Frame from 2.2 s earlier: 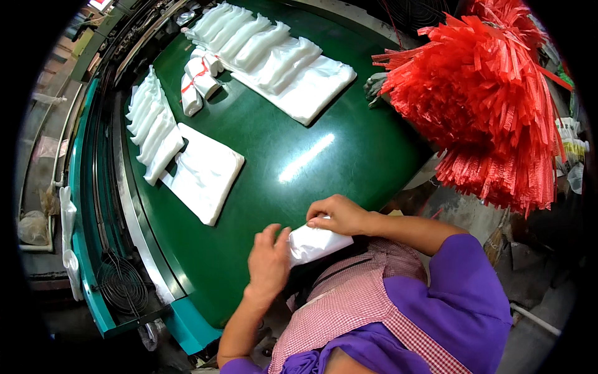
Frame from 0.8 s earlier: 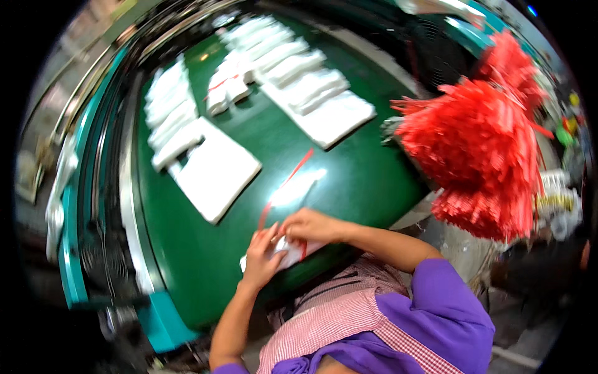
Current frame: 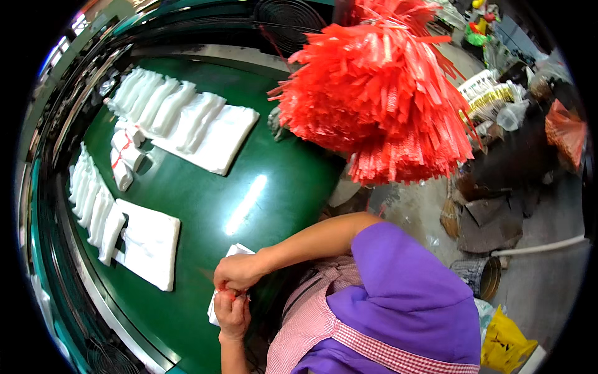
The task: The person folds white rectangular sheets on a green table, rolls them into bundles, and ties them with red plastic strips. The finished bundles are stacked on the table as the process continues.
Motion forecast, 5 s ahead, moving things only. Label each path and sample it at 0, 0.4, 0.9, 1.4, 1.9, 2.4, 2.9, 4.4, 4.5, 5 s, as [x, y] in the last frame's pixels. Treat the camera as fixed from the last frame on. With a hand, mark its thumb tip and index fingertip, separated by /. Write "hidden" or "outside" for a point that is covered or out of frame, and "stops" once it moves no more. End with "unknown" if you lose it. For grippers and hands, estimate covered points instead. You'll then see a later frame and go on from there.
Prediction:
white plastic bag bundle: [230, 283] [241, 296] [119, 144] stops
white plastic bag bundle: [149, 243] [149, 243] [149, 243] [198, 256] [203, 258] [213, 250] [213, 241] [237, 265] [242, 269] [247, 274]
red plastic strip: [227, 295] [207, 296] [106, 161] stops
left hand: [240, 295]/[237, 296] [188, 291]/[188, 291] [165, 311]/[164, 310] [183, 300]/[165, 297] [217, 312]/[217, 301] [233, 303]/[231, 296] [248, 290]/[244, 276] [231, 285]/[230, 277] [240, 290]/[238, 282] [228, 286]/[221, 279]
right hand: [227, 288]/[225, 287] [246, 300]/[222, 295] [168, 260]/[136, 249] [205, 263]/[206, 260] [257, 278]/[224, 259] [282, 262]/[268, 266] [245, 254]/[239, 249] [262, 257]/[242, 264] [264, 257]/[244, 261] [241, 259]/[242, 249]

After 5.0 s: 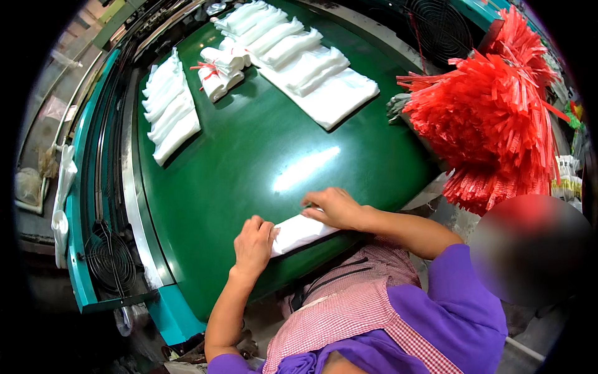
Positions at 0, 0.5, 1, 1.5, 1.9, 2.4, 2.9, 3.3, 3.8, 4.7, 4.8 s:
white plastic bag bundle: [299, 233] [303, 249] [261, 246] [270, 234] [298, 233] [303, 234] [303, 230] [297, 225] [221, 85] stops
white plastic bag bundle: [338, 98] [338, 98] [338, 98] [338, 98] [338, 98] [338, 98] [338, 98] [338, 98] [338, 98] [244, 144] [266, 185]
red plastic strip: hidden [393, 110] [323, 183] [244, 172] [306, 182] [283, 180] [332, 238] [275, 210] [218, 72] stops
left hand: [278, 235]/[274, 226] [299, 252]/[293, 243] [255, 254]/[263, 238] [271, 230]/[273, 217] [286, 231]/[287, 225] [288, 228]/[287, 232] [290, 237]/[285, 235] [227, 215]/[222, 214] [222, 218]/[215, 213] [258, 224]/[268, 221] [261, 249]/[266, 241]
right hand: [307, 216]/[310, 208] [381, 113]/[374, 112] [325, 272]/[326, 268] [320, 266]/[318, 259] [299, 239]/[295, 236] [303, 259]/[307, 251] [298, 238]/[300, 234] [301, 218]/[270, 198] [318, 142]/[308, 110] [276, 176]/[255, 147] [316, 222]/[298, 197]

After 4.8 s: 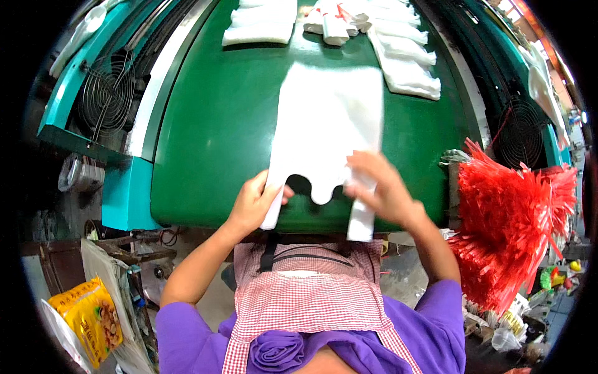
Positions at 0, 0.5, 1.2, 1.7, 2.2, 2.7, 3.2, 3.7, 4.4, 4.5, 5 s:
white plastic bag bundle: [327, 131] [318, 146] [312, 147] [309, 140] [307, 190] [311, 188] [323, 191] [323, 214] [300, 201] [308, 213] [299, 176]
red plastic strip: hidden hidden hidden hidden hidden hidden hidden hidden [411, 161] [391, 155] [286, 142]
left hand: [277, 183]/[283, 179] [284, 201]/[286, 196] [312, 191]/[315, 183] [303, 181]/[307, 169] [286, 211]/[296, 205] [295, 201]/[303, 195] [286, 186]/[287, 174] [308, 215]/[310, 200] [289, 203]/[295, 191] [294, 210]/[301, 201] [293, 172]/[300, 157]
right hand: [353, 194]/[354, 162] [365, 217]/[351, 210] [327, 158]/[325, 135] [318, 205]/[319, 177] [336, 198]/[322, 180] [350, 208]/[334, 191] [333, 182]/[334, 177] [446, 158]/[439, 152] [339, 169]/[335, 168] [297, 211]/[294, 204] [332, 194]/[324, 195]

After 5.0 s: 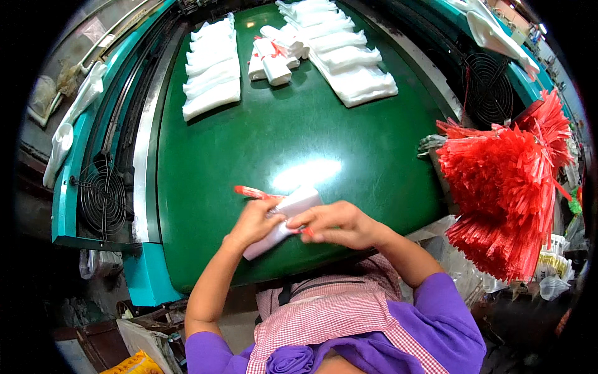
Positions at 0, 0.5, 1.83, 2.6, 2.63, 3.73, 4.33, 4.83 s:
white plastic bag bundle: [283, 223] [290, 217] [285, 123] [252, 47] stops
white plastic bag bundle: [211, 100] [211, 100] [211, 100] [242, 169] [246, 177] [283, 190] [283, 184] [277, 182]
red plastic strip: [262, 196] [258, 187] [309, 125] [258, 34] stops
left hand: [283, 216]/[286, 200] [281, 207]/[283, 204] [207, 178]/[198, 172] [213, 178]/[204, 169] [213, 178]/[205, 168] [267, 242]/[267, 237] [293, 236]/[300, 224] [288, 223]/[287, 210]
right hand: [314, 231]/[308, 233] [298, 223]/[295, 216] [296, 127]/[283, 108] [276, 183]/[280, 179] [281, 196]/[285, 191] [345, 246]/[333, 244] [310, 203]/[300, 185] [303, 233]/[293, 205]

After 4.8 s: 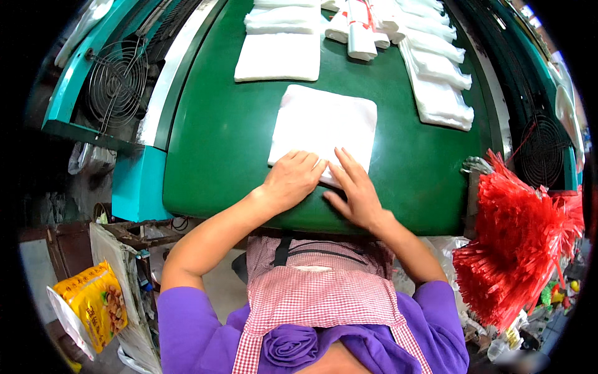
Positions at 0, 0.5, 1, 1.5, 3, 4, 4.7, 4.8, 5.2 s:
white plastic bag bundle: [324, 133] [322, 183] [318, 173] [310, 181] [269, 184] [297, 177] [323, 168] [335, 88] [371, 5]
red plastic strip: hidden hidden hidden hidden [328, 110] [300, 142] [303, 141] [347, 84] hidden
left hand: [317, 179]/[322, 165] [300, 207]/[309, 199] [303, 187]/[309, 179] [288, 167]/[289, 160] [286, 186]/[290, 179] [306, 165]/[299, 167] [241, 118]/[236, 113] [232, 116]/[228, 112] [241, 117]/[235, 113]
right hand: [329, 195]/[332, 163] [358, 192]/[350, 159] [357, 197]/[341, 183] [340, 172]/[344, 169] [289, 234]/[288, 227] [321, 164]/[314, 167] [338, 173]/[327, 148] [352, 95]/[350, 71] [284, 77]/[286, 65]

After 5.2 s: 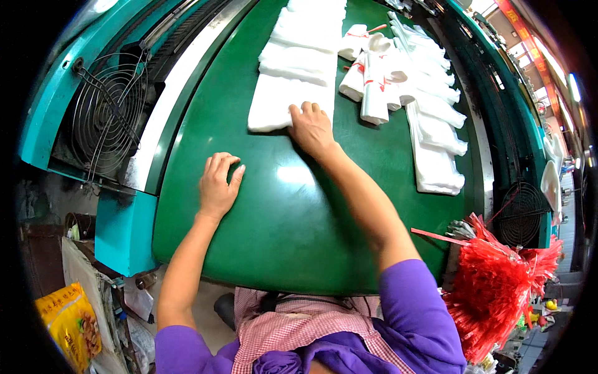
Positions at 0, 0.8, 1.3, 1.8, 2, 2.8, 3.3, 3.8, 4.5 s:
white plastic bag bundle: [290, 103] [410, 158] [353, 208] [353, 193] [349, 203] [344, 195] [326, 241] [333, 258] [328, 266]
left hand: [242, 168]/[236, 161] [339, 225]/[341, 213] [272, 253]/[295, 245] [324, 231]/[330, 223] [310, 264]/[331, 258] [321, 227]/[331, 218] [300, 251]/[313, 246] [309, 279]/[326, 266] [320, 266]/[324, 252]
right hand: [290, 127]/[295, 114] [461, 219]/[457, 160] [360, 292]/[359, 273] [336, 240]/[338, 235] [333, 250]/[334, 236] [342, 271]/[338, 248] [342, 256]/[330, 247] [334, 291]/[343, 261] [428, 220]/[423, 218]

